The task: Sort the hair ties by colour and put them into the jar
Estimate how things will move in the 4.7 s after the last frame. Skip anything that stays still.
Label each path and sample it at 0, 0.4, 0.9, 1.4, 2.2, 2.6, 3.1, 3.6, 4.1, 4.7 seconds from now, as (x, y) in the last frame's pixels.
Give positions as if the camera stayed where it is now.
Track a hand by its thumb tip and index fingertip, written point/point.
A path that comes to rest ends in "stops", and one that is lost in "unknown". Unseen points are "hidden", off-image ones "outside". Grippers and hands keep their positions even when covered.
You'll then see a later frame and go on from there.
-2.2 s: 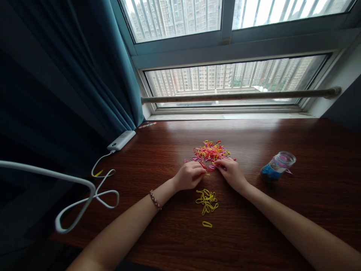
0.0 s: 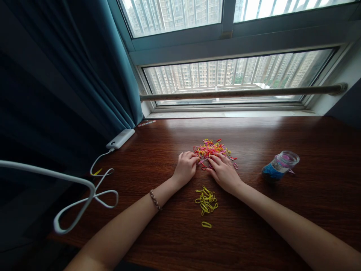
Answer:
left hand: (196, 162)/(201, 160) (196, 163)/(202, 163) (196, 161)/(198, 161) (194, 158)/(197, 156) (205, 174)/(212, 171) (204, 164)/(207, 156) (200, 162)/(203, 158) (194, 156)/(193, 155) (197, 160)/(200, 159) (205, 169)/(208, 169)
right hand: (208, 169)/(208, 159) (208, 169)/(208, 158) (216, 163)/(213, 161) (204, 202)/(200, 202) (215, 163)/(212, 159) (220, 160)/(214, 157) (224, 159)/(220, 156) (208, 184)/(205, 185) (217, 170)/(210, 165) (222, 163)/(215, 158)

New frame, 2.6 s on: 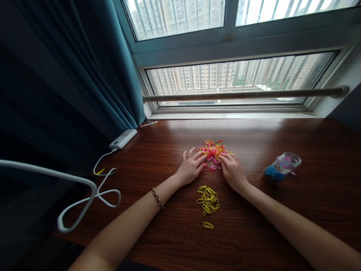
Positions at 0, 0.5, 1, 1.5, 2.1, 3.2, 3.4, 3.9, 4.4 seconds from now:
yellow hair tie: hidden hidden hidden hidden hidden (201, 158) (211, 172) (202, 177) (202, 177)
left hand: (205, 165)/(209, 157) (202, 163)/(205, 158) (196, 156)/(195, 156) (199, 161)/(201, 160) (207, 170)/(210, 170) (201, 163)/(206, 158) (205, 176)/(212, 175) (196, 159)/(203, 156) (202, 162)/(204, 155)
right hand: (222, 161)/(216, 157) (225, 160)/(222, 157) (210, 184)/(207, 186) (219, 170)/(211, 166) (224, 164)/(217, 159) (217, 173)/(211, 167) (219, 163)/(216, 157) (217, 165)/(213, 158) (218, 164)/(213, 160)

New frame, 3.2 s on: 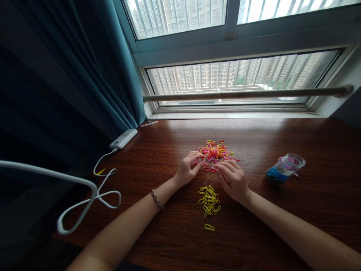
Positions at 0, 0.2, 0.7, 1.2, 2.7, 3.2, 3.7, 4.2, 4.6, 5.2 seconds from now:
yellow hair tie: (202, 159) (212, 173) (203, 178) (203, 178) (203, 178) hidden hidden hidden hidden hidden
left hand: (202, 163)/(207, 158) (206, 177)/(213, 176) (197, 160)/(203, 157) (203, 162)/(205, 155) (195, 155)/(195, 154) (212, 186)/(213, 187) (200, 159)/(201, 162) (196, 158)/(197, 159) (197, 159)/(198, 160) (198, 160)/(199, 160)
right hand: (218, 174)/(212, 168) (220, 164)/(217, 158) (218, 166)/(214, 159) (220, 165)/(214, 161) (213, 183)/(208, 182) (228, 160)/(223, 154) (226, 162)/(219, 160) (229, 157)/(226, 155) (227, 160)/(224, 155) (225, 163)/(222, 156)

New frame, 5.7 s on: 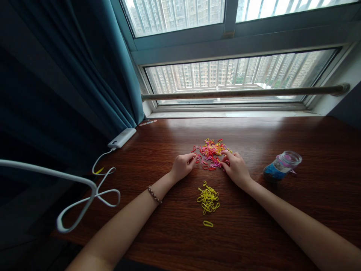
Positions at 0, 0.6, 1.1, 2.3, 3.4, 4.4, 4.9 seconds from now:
yellow hair tie: hidden (223, 157) (210, 189) hidden hidden hidden hidden
left hand: (197, 159)/(198, 159) (196, 158)/(197, 158) (201, 161)/(206, 151) (198, 160)/(205, 155) (200, 160)/(202, 157) (196, 150)/(199, 147) (200, 152)/(206, 149)
right hand: (223, 162)/(220, 154) (224, 159)/(223, 154) (206, 191)/(201, 192) (216, 155)/(213, 154) (219, 152)/(216, 152) (212, 157)/(209, 157) (216, 154)/(212, 155)

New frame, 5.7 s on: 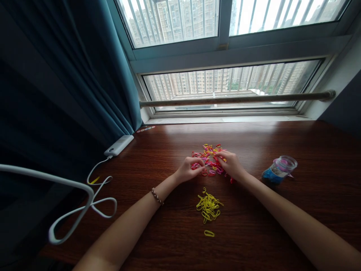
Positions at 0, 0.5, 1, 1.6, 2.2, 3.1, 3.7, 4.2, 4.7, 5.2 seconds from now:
yellow hair tie: hidden hidden (217, 156) (218, 189) (222, 197) stops
yellow hair tie: hidden hidden hidden hidden hidden (219, 165) (225, 206) stops
yellow hair tie: hidden hidden hidden hidden hidden hidden hidden hidden (217, 155) (211, 187)
left hand: (205, 168)/(205, 170) (210, 169)/(214, 161) (207, 165)/(210, 159) (204, 163)/(209, 161) (204, 167)/(206, 162) (201, 161)/(202, 154) (211, 189)/(211, 188) (208, 155)/(209, 151) (204, 156)/(206, 156) (201, 154)/(204, 148)
right hand: (216, 158)/(212, 157) (218, 157)/(212, 156) (217, 158)/(218, 156) (222, 185)/(213, 191) (227, 167)/(223, 168) (222, 167)/(219, 169) (224, 162)/(221, 164) (212, 160)/(209, 154) (220, 155)/(218, 155) (213, 181)/(211, 183)

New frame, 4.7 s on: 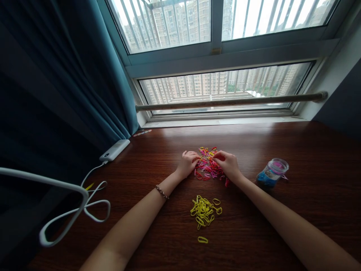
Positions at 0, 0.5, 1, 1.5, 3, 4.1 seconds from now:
yellow hair tie: (212, 158) (204, 191) hidden hidden hidden hidden
yellow hair tie: hidden (197, 154) (209, 181) (204, 187) stops
left hand: (199, 160)/(201, 160) (196, 157)/(199, 152) (207, 181)/(211, 180) (199, 161)/(204, 158) (202, 170)/(204, 167) (194, 163)/(196, 161)
right hand: (214, 158)/(213, 158) (206, 186)/(205, 188) (210, 163)/(206, 159) (212, 160)/(206, 159) (208, 162)/(208, 167) (213, 155)/(209, 157)

